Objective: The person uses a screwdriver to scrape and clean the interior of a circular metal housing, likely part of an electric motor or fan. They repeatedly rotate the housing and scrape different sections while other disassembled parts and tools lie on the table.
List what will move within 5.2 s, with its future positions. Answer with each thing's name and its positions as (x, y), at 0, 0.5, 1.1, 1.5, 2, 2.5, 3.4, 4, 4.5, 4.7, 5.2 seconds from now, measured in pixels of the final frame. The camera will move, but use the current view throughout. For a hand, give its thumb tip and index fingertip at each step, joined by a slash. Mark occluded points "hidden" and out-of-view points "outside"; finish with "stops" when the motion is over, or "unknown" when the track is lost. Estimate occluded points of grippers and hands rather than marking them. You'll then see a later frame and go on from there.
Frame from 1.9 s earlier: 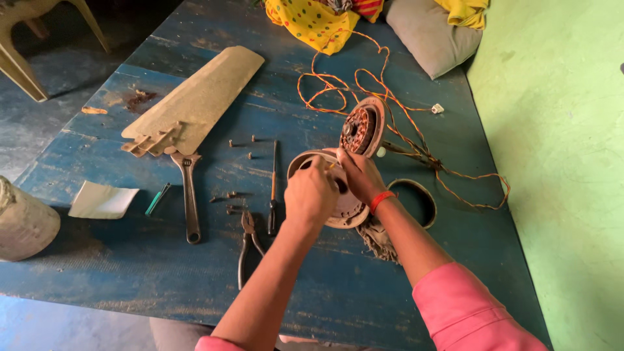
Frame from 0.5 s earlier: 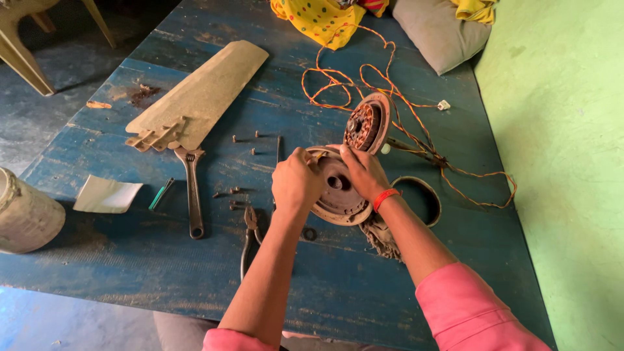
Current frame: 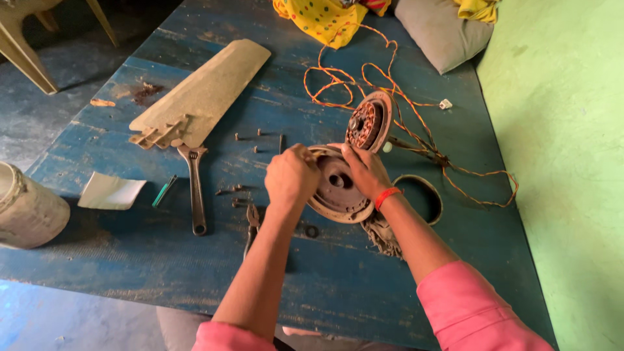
small yellow screwdriver: (311, 160) (313, 160) (301, 160) (298, 163) (300, 163) (300, 162) (309, 162) (302, 154) (305, 154) (324, 163) (326, 164)
left hand: (308, 158)/(308, 156) (317, 163)/(309, 157) (303, 160)/(300, 161) (301, 161)/(300, 159) (299, 160)/(298, 160) (302, 160)/(299, 160) (314, 162)/(314, 159) (312, 151)/(309, 153) (311, 151)/(310, 153) (324, 160)/(324, 159) (325, 157)/(322, 158)

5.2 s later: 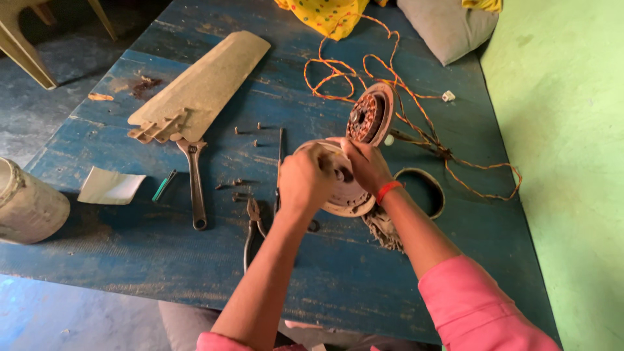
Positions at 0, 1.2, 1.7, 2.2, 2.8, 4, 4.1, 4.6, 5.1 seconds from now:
small yellow screwdriver: (326, 161) (301, 156) (304, 155) (313, 156) (335, 162) (337, 161) (341, 163) (348, 159) (351, 160)
left hand: (325, 154)/(322, 155) (301, 152)/(299, 152) (306, 152)/(304, 153) (313, 153)/(311, 155) (333, 162)/(330, 160) (335, 168)/(335, 161) (339, 172)/(337, 161) (353, 167)/(344, 159) (354, 170)/(348, 166)
right hand: (344, 140)/(329, 142) (341, 142)/(332, 147) (342, 141)/(328, 143) (345, 141)/(331, 143) (348, 140)/(336, 142) (356, 135)/(339, 141) (356, 136)/(340, 141) (356, 134)/(341, 140) (362, 141)/(354, 150)

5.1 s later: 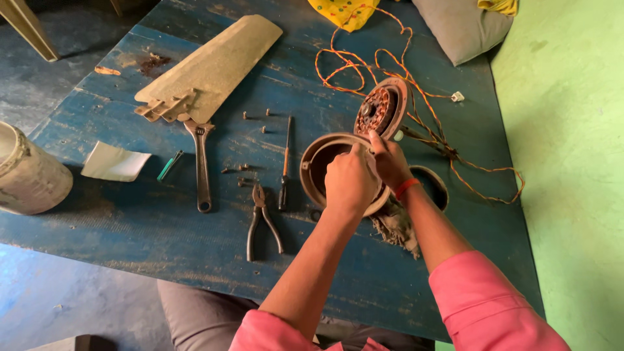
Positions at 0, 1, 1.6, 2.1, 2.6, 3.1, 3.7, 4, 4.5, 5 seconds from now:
round metal motor housing: (344, 175) (339, 185) (340, 185) (339, 185) (341, 186) (339, 186) (340, 185) (338, 187) (337, 187) (336, 182)
small yellow screwdriver: (364, 153) (361, 159) (362, 157) (354, 166) (351, 161) (361, 157) (344, 156) (357, 158) (362, 161) (358, 155)
left hand: (366, 163)/(361, 159) (363, 166)/(356, 162) (364, 167)/(353, 164) (355, 164)/(353, 162) (345, 160)/(344, 162) (362, 168)/(348, 156) (347, 158)/(339, 159) (363, 165)/(349, 165) (351, 167)/(347, 162) (358, 167)/(346, 165)
right hand: (374, 135)/(365, 144) (363, 160)/(358, 143) (364, 162)/(360, 142) (361, 160)/(362, 142) (362, 161)/(355, 141) (362, 160)/(359, 142) (358, 160)/(360, 142) (357, 160)/(353, 141) (356, 159)/(351, 142) (356, 156)/(352, 137)

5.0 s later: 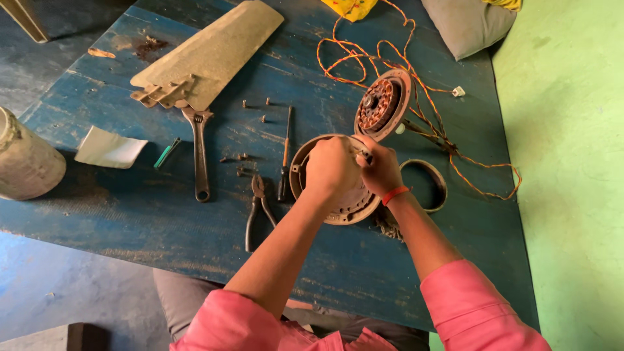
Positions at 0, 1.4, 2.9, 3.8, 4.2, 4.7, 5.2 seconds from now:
small yellow screwdriver: (359, 153) (355, 156) (350, 162) (355, 159) (351, 161) stops

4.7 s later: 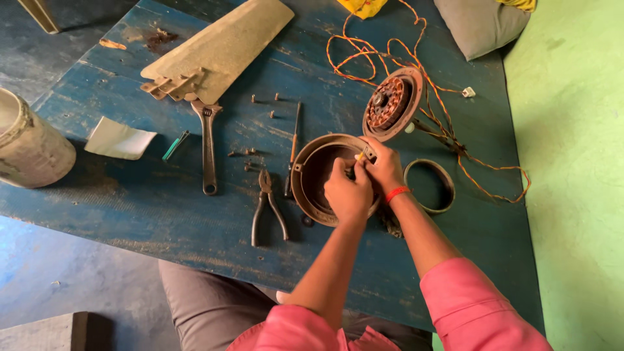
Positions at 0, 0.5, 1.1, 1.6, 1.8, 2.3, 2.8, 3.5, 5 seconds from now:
small yellow screwdriver: (355, 161) (357, 161) (356, 157) (347, 158) (363, 162) (357, 155) (356, 153) (354, 164) (323, 161)
left hand: (360, 160)/(353, 164) (364, 161)/(357, 163) (355, 162)/(349, 157) (351, 159)/(346, 160) (365, 165)/(358, 163) (359, 161)/(354, 154) (355, 161)/(344, 147) (361, 163)/(354, 167) (325, 160)/(326, 173)
right hand: (355, 153)/(360, 134) (362, 159)/(361, 138) (360, 158)/(358, 139) (356, 159)/(366, 143) (367, 161)/(368, 146) (361, 159)/(358, 141) (356, 157)/(353, 145) (359, 160)/(358, 142) (357, 164)/(361, 147)

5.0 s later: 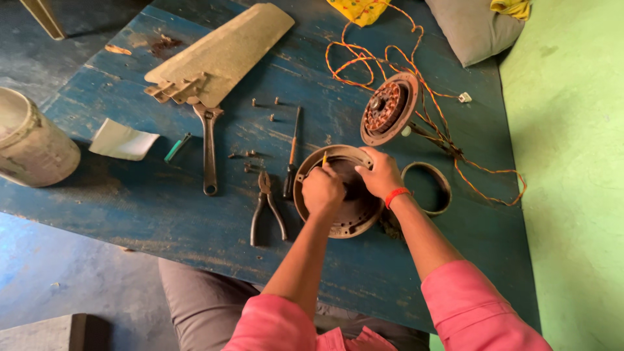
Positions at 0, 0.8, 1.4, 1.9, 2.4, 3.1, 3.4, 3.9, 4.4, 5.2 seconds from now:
small yellow screwdriver: (324, 163) (333, 160) (321, 164) (357, 170) (327, 161) (351, 169) (316, 165) (352, 170) (319, 161) (341, 164)
left hand: (326, 162)/(326, 175) (336, 159)/(321, 167) (325, 163)/(323, 176) (361, 174)/(355, 181) (330, 161)/(322, 171) (355, 173)/(341, 178) (321, 165)/(312, 176) (359, 175)/(353, 185) (321, 161)/(310, 170) (336, 171)/(325, 176)

